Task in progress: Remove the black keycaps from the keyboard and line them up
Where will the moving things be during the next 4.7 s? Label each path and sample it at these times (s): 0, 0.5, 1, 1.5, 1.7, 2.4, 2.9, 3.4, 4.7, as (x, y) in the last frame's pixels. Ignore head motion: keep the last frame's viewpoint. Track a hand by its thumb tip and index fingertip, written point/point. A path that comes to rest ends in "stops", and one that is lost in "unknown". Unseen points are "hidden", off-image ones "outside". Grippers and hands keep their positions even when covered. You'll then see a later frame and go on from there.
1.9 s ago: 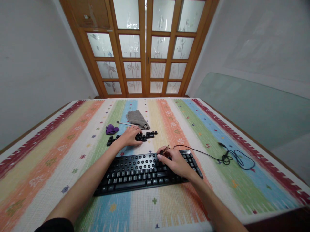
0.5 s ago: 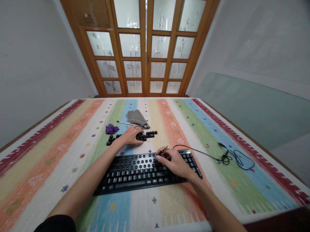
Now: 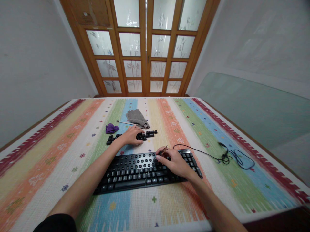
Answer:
small metal prying tool: (164, 149) (165, 149) (166, 149) (166, 148) (167, 148) (169, 152) (171, 156) (161, 157) (165, 147)
left hand: (142, 142)/(144, 134) (139, 143)/(140, 137) (134, 148)/(136, 139) (140, 145)/(141, 134) (140, 144)/(141, 134) (142, 162)/(143, 156) (153, 179)/(156, 168) (153, 180)/(155, 168) (160, 174)/(157, 163)
right hand: (156, 157)/(156, 158) (157, 156)/(157, 158) (158, 154)/(158, 156) (158, 154)/(158, 156) (158, 154)/(158, 156) (160, 158)/(160, 159) (165, 162)/(163, 160) (157, 163)/(156, 163) (160, 156)/(158, 158)

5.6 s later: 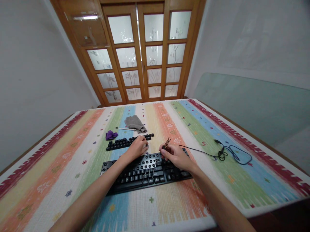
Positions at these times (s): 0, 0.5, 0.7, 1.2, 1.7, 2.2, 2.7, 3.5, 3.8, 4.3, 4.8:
small metal prying tool: (166, 144) (167, 144) (167, 144) (166, 145) (165, 146) (165, 146) (165, 146) (165, 147) (165, 146) (164, 149) (171, 156)
left hand: (147, 147)/(148, 147) (146, 143)/(147, 143) (146, 143)/(146, 143) (144, 142)/(145, 141) (126, 148)/(126, 141) (132, 146)/(131, 140) (133, 145)/(132, 139) (136, 145)/(136, 138) (134, 147)/(133, 142) (142, 179)/(143, 171) (151, 187)/(152, 175)
right hand: (160, 150)/(160, 155) (160, 151)/(161, 155) (160, 152)/(161, 155) (160, 152)/(160, 155) (159, 153)/(159, 156) (159, 153)/(159, 157) (159, 153)/(160, 157) (158, 154)/(159, 158) (158, 154)/(159, 157) (158, 156)/(158, 158) (165, 161)/(163, 160)

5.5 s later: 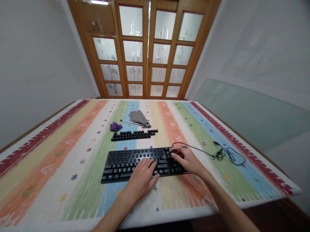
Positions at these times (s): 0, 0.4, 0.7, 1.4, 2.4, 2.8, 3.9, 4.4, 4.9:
small metal prying tool: (175, 150) (174, 148) (165, 154) (163, 156) (163, 157) (163, 157) (158, 137) stops
wide black keycap: (162, 159) hidden hidden hidden hidden (160, 154) (154, 137) stops
left hand: (157, 175)/(158, 165) (162, 164)/(160, 160) (162, 159)/(159, 160) (161, 159)/(160, 159) (157, 161)/(160, 158) (160, 156)/(159, 156) (116, 140)/(111, 136) (116, 141)/(112, 139) (115, 142)/(112, 141)
right hand: (172, 154)/(170, 153) (172, 149)/(173, 155) (165, 157)/(165, 159) (166, 159)/(164, 158) (166, 159)/(165, 156) (166, 158)/(165, 155) (157, 138)/(156, 139) (156, 138)/(154, 137) (155, 138)/(154, 137)

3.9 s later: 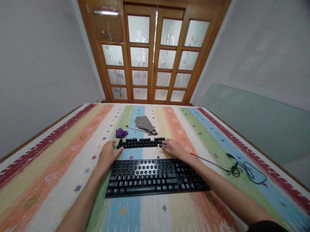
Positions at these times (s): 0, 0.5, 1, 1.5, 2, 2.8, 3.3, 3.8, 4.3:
small metal prying tool: (165, 146) (164, 144) (164, 144) (164, 144) (164, 144) (164, 144) (164, 144) (167, 148) (175, 156)
left hand: (122, 148)/(117, 143) (121, 149)/(117, 146) (120, 149)/(117, 149) (120, 148)/(117, 148) (120, 145)/(117, 149) (118, 146)/(116, 149) (118, 149)/(116, 148) (118, 149)/(116, 148) (115, 153)/(114, 154)
right hand: (164, 147)/(163, 148) (163, 147)/(161, 145) (162, 146)/(161, 145) (163, 146)/(161, 146) (163, 146)/(161, 146) (162, 146)/(161, 146) (162, 146)/(161, 145) (167, 151)/(163, 152) (178, 161)/(175, 164)

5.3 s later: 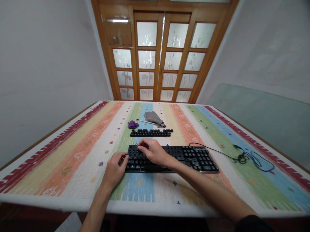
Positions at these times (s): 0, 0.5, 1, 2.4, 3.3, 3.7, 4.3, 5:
small metal prying tool: (141, 147) (130, 147) (130, 145) (136, 146) (138, 145) (134, 142) (128, 154) (129, 157)
right hand: (138, 148)/(138, 150) (129, 144)/(130, 145) (124, 149)/(127, 147) (135, 152)/(130, 151) (134, 151)/(135, 153) (132, 145)/(135, 149) (131, 160)/(134, 158) (129, 162)/(132, 156)

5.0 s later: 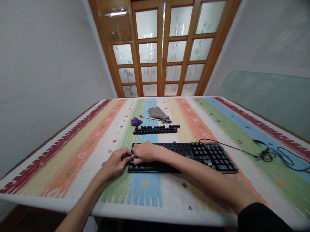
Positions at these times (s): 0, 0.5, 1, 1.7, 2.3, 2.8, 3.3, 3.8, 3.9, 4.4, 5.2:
small metal prying tool: (132, 156) (133, 155) (142, 138) (153, 122) (155, 118) (155, 119) (154, 119) (154, 120) (154, 120) (145, 137) (149, 144)
medium black keycap: (131, 157) (132, 157) (133, 138) (133, 135) stops
left hand: (132, 157)/(131, 159) (131, 156)/(131, 158) (132, 138)/(131, 138) (133, 137)/(131, 136) (134, 135)/(132, 136) (134, 138)/(132, 138) (137, 137)/(133, 136) (137, 137)/(132, 137) (136, 137)/(132, 137) (135, 136)/(132, 135) (140, 148)/(139, 151)
right hand: (133, 162)/(136, 155) (133, 161)/(136, 154) (141, 142)/(141, 140) (152, 126)/(153, 130) (155, 123)/(156, 128) (154, 124)/(154, 128) (153, 125)/(154, 129) (153, 127)/(152, 130) (153, 127)/(152, 131) (141, 145)/(143, 146) (144, 149)/(145, 151)

